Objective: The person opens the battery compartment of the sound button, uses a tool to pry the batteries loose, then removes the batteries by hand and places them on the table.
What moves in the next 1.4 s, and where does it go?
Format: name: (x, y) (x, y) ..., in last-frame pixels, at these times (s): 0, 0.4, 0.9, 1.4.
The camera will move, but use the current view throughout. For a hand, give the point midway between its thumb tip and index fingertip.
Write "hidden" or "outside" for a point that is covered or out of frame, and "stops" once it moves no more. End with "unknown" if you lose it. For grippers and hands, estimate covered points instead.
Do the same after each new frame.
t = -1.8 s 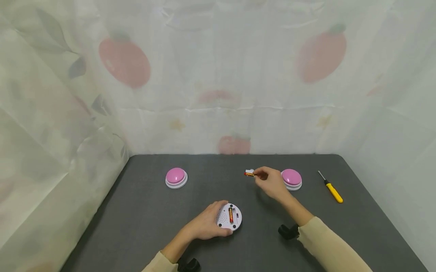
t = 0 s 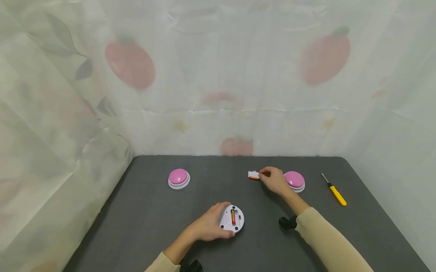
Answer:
right hand: (255, 175) (250, 179) (240, 190) (232, 206)

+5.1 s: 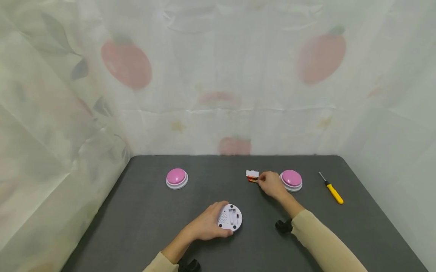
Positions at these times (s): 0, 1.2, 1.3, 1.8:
right hand: (254, 182) (235, 214) (233, 218) (230, 216)

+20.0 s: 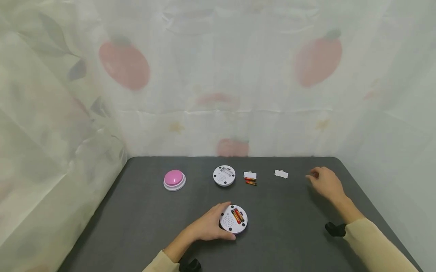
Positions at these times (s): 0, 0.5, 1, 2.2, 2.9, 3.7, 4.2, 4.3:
yellow-handled screwdriver: (329, 190) (329, 190) (329, 190) (297, 185) (280, 193) (269, 206) (265, 213) (264, 214)
right hand: (306, 176) (324, 187) (327, 193) (297, 188) (278, 196) (267, 208) (263, 214) (262, 214)

